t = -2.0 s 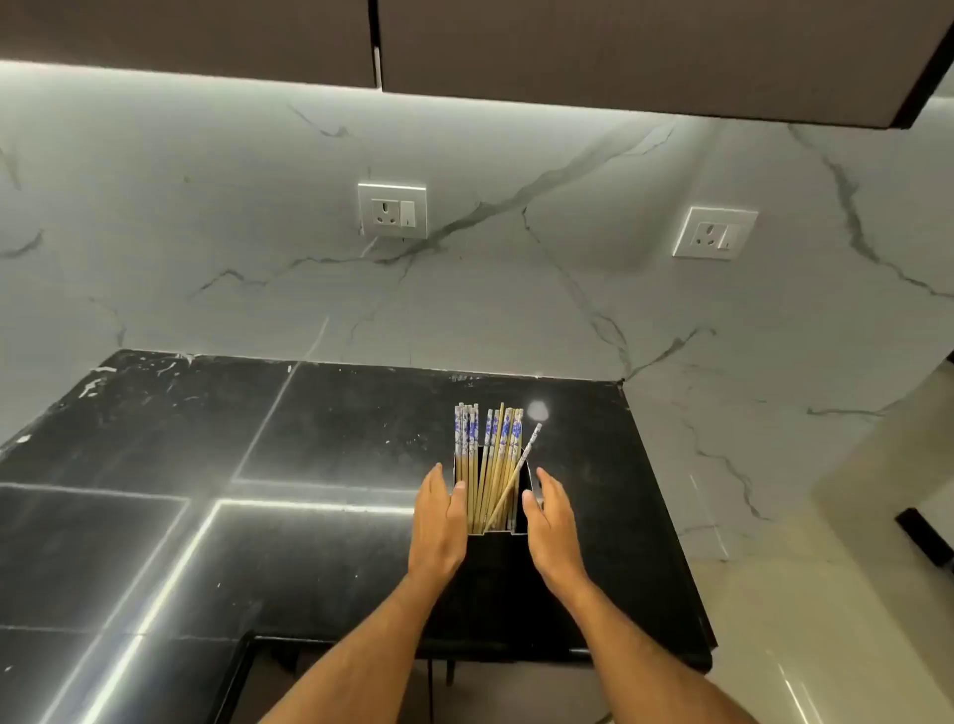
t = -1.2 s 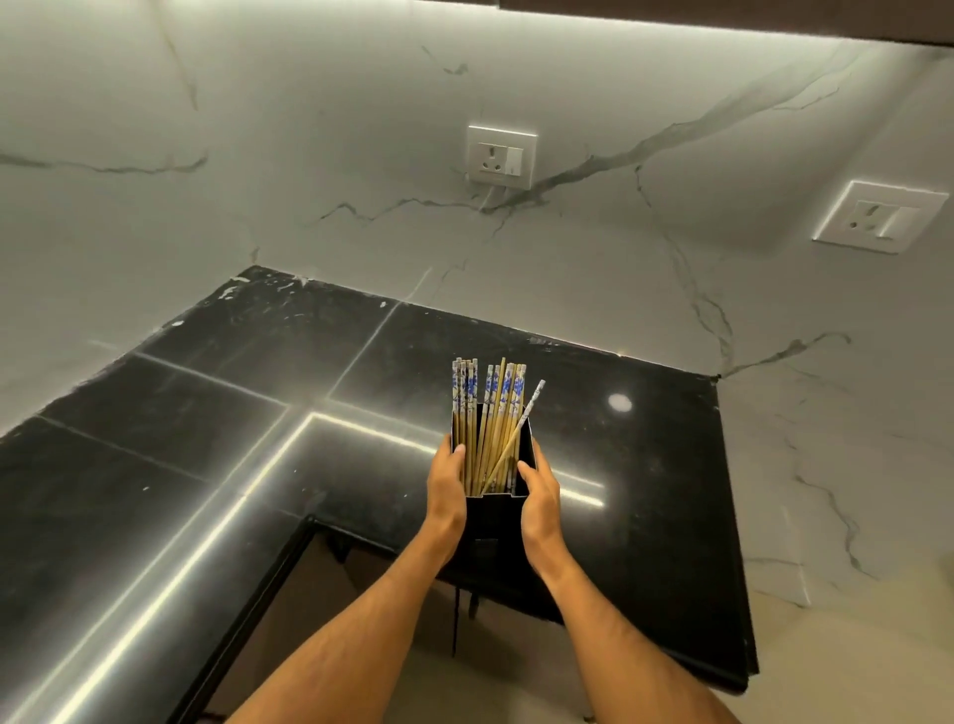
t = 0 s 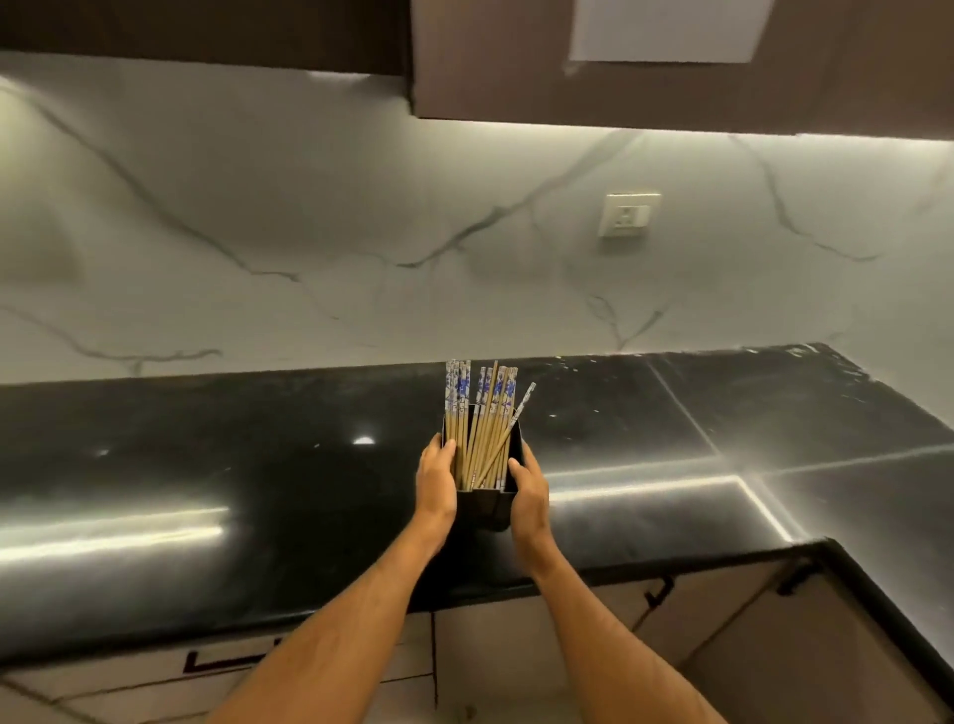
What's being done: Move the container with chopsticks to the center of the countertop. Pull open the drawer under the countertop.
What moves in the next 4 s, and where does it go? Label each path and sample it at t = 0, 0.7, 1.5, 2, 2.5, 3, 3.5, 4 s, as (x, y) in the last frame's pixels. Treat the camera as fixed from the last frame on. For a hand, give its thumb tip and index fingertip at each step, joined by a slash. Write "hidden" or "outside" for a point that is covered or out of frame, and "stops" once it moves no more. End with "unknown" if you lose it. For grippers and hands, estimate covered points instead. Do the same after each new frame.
black chopstick container: (483, 490) (279, 510) (223, 509) (226, 503) (211, 501) stops
left hand: (450, 441)/(465, 434) (234, 470)/(257, 459) (177, 469)/(199, 460) (174, 463)/(188, 455) (136, 525)/(149, 505) (97, 707)/(121, 682) (184, 704)/(195, 679) (217, 686)/(229, 641)
right hand: (512, 459)/(499, 434) (302, 470)/(290, 459) (240, 465)/(251, 453) (240, 458)/(262, 450) (218, 517)/(256, 488) (176, 692)/(204, 647) (230, 691)/(231, 673) (240, 673)/(235, 649)

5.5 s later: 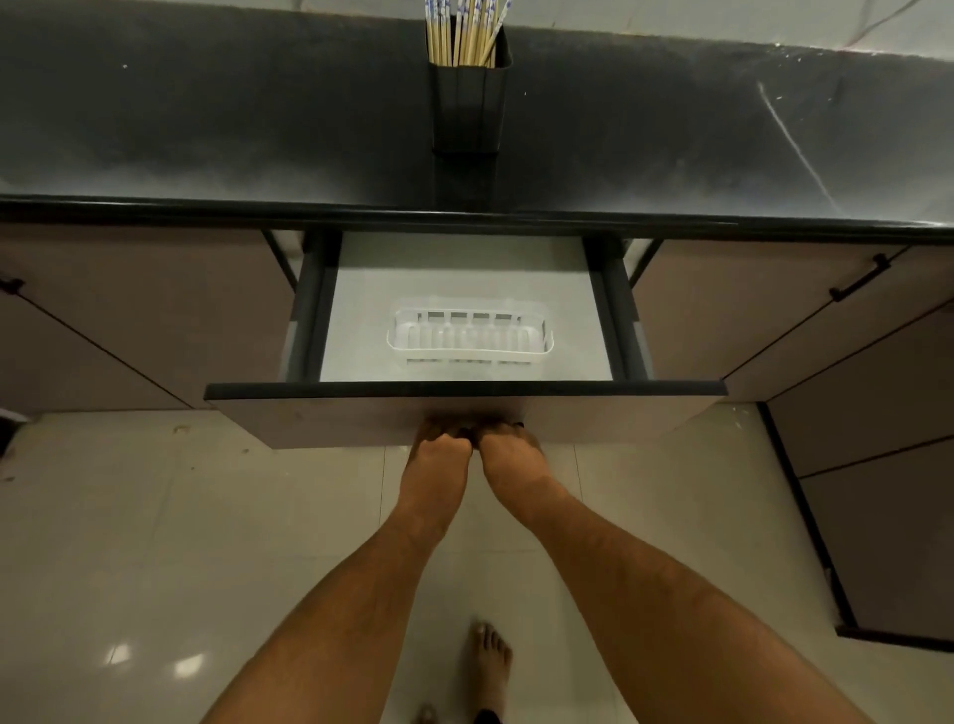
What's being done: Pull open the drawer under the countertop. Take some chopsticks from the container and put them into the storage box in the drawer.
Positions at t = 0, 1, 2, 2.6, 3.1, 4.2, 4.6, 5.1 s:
drawer with black handle: (468, 340) (467, 397) (487, 346) stops
left hand: (461, 453)/(468, 447) (466, 570)/(472, 539) (474, 436)/(443, 357) (462, 118)/(427, 34) outside outside outside outside
right hand: (471, 458)/(470, 435) (491, 562)/(475, 540) (511, 449)/(546, 373) (526, 129)/(566, 59) outside outside outside outside

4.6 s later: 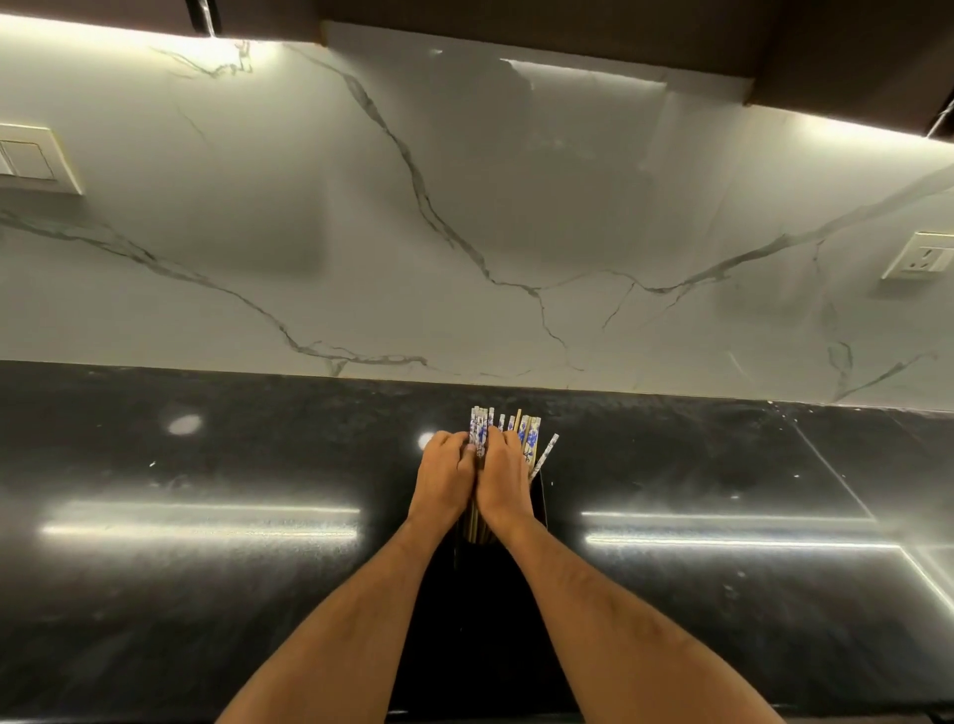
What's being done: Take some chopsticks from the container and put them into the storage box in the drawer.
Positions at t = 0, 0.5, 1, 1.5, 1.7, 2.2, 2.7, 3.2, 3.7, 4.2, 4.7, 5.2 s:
bunch of blue-patterned wooden chopsticks: (479, 448) (480, 447) (485, 463) (487, 471) (487, 473) (501, 442) (567, 473) (621, 521) (638, 565) (627, 586) (604, 670) outside
left hand: (467, 443)/(476, 441) (469, 444)/(481, 454) (474, 448)/(479, 452) (478, 457)/(473, 448) (472, 457)/(468, 450) (477, 424)/(478, 416) (566, 471)/(580, 477) (614, 518)/(629, 524) (641, 558)/(651, 551) (631, 586)/(632, 584) (583, 658)/(591, 640) outside
right hand: (484, 442)/(472, 444) (484, 438)/(480, 438) (481, 464)/(481, 445) (478, 464)/(479, 454) (473, 467)/(480, 448) (493, 414)/(505, 394) (556, 414)/(600, 318) (621, 444)/(633, 366) (640, 474)/(655, 399) (676, 488)/(708, 401) (649, 655)/(642, 649) outside

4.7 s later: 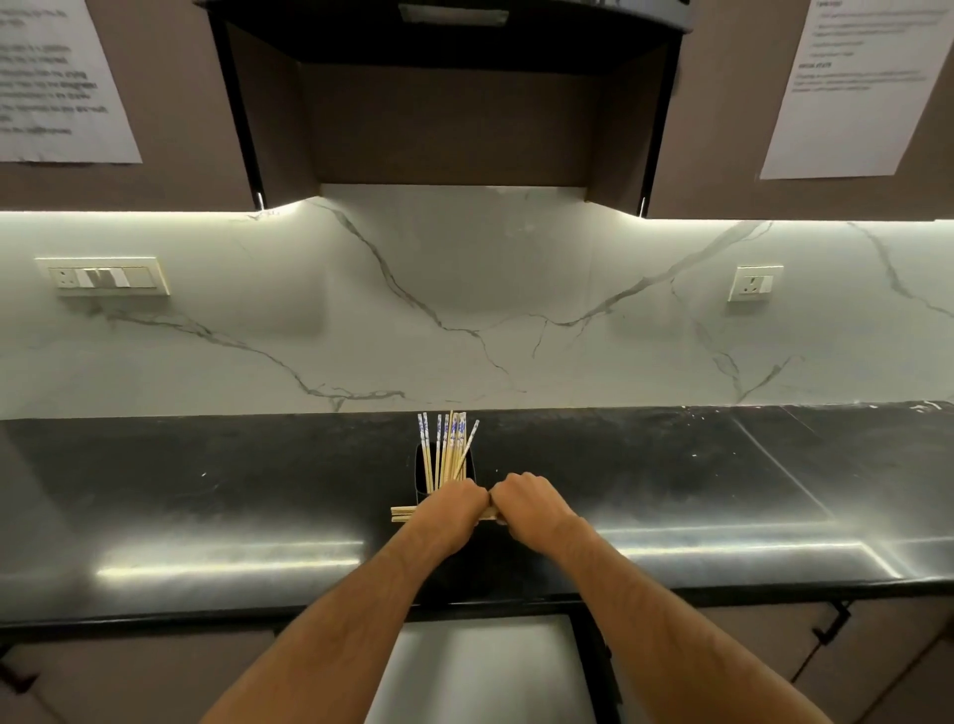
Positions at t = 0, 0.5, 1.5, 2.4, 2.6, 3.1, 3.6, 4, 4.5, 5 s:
bunch of blue-patterned wooden chopsticks: (474, 514) (459, 632) outside outside outside outside outside outside stops
left hand: (470, 519)/(478, 513) (437, 645)/(443, 634) outside outside outside outside outside outside outside outside
right hand: (506, 510)/(503, 508) (500, 635)/(496, 635) outside outside outside outside outside outside outside outside

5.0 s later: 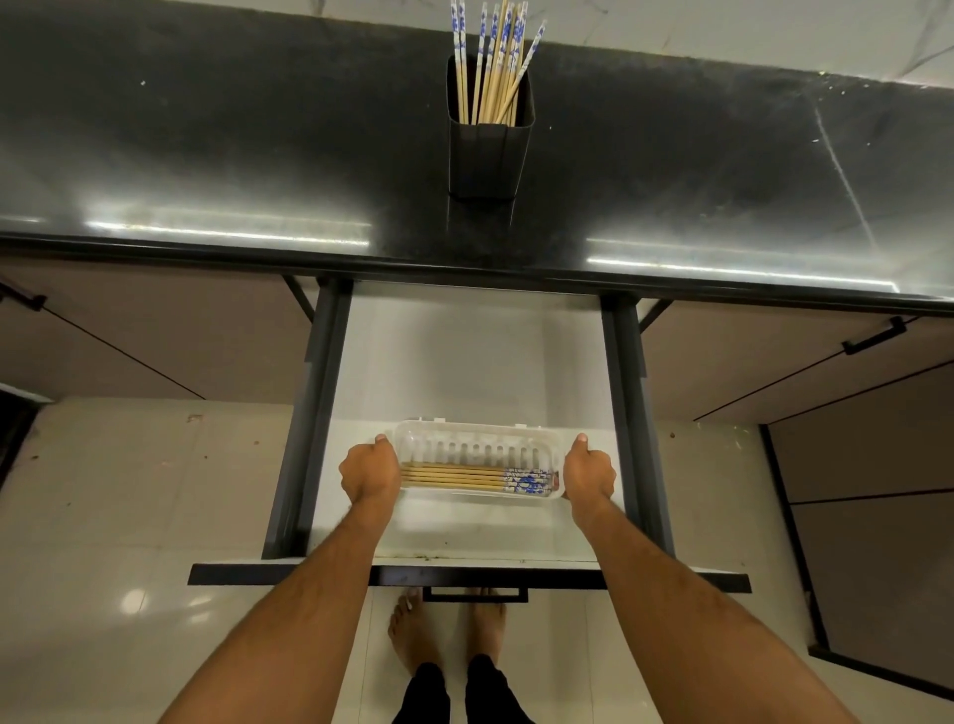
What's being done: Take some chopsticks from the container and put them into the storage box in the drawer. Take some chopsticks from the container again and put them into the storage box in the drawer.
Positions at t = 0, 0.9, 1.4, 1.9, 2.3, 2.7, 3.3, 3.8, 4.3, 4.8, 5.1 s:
left hand: (377, 437)/(385, 460) (378, 440)/(384, 460) (378, 440)/(388, 460) (377, 438)/(387, 460) (395, 368)/(388, 369) (440, 231)/(419, 182) (492, 58)/(478, 13) (474, 64)/(461, 33) (463, 23)/(470, 42) (466, 32)/(477, 43) (462, 40)/(478, 41)
right hand: (583, 437)/(567, 459) (580, 437)/(568, 459) (578, 437)/(566, 461) (580, 435)/(569, 459) (549, 370)/(558, 385) (537, 242)/(572, 206) (520, 60)/(543, 24) (477, 43)/(479, 28) (485, 20)/(483, 15) (476, 27)/outside (473, 36)/(485, 17)

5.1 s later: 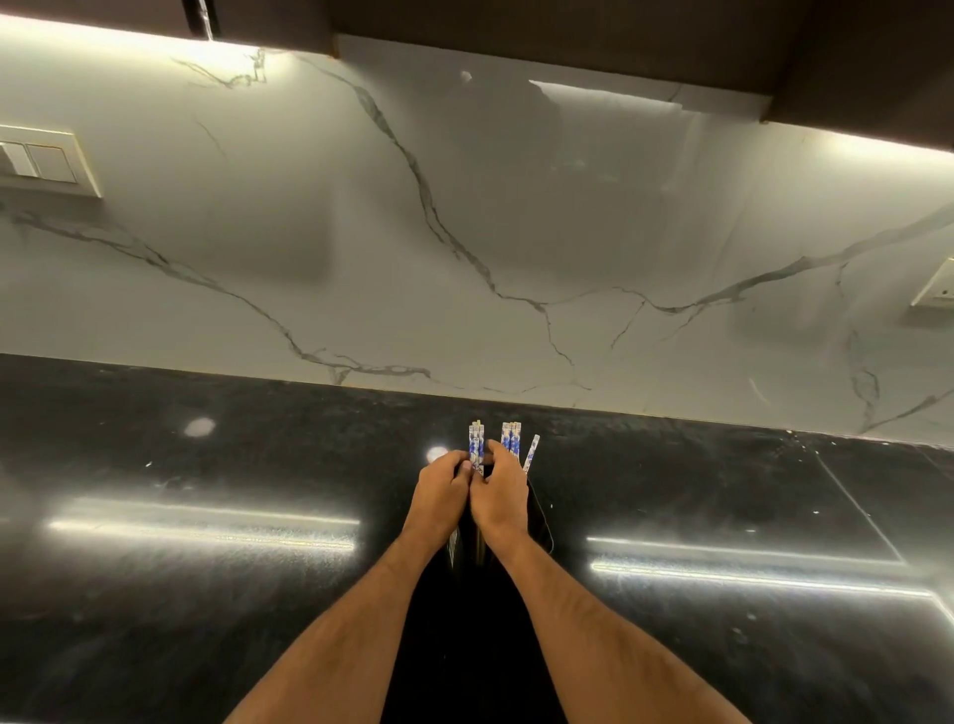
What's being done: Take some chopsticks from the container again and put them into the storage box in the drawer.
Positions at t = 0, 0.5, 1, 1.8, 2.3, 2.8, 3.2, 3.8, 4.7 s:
bunch of blue-patterned wooden chopsticks: (477, 470) (475, 479) (492, 485) (527, 484) (535, 515) (526, 529) (519, 542) (518, 551) (485, 517)
single wooden chopstick: hidden hidden hidden hidden hidden hidden hidden (559, 532) (631, 417)
left hand: (466, 464)/(481, 467) (462, 470)/(473, 481) (463, 467)/(474, 452) (544, 473)/(551, 455) (562, 514)/(576, 504) (542, 531)/(561, 521) (541, 539)/(567, 551) (557, 536)/(570, 546) (490, 500)/(504, 489)
right hand: (476, 462)/(488, 440) (472, 472)/(477, 456) (487, 459)/(486, 451) (538, 435)/(552, 426) (554, 465)/(565, 450) (563, 476)/(561, 472) (568, 478)/(565, 476) (562, 492)/(564, 480) (664, 454)/(669, 446)

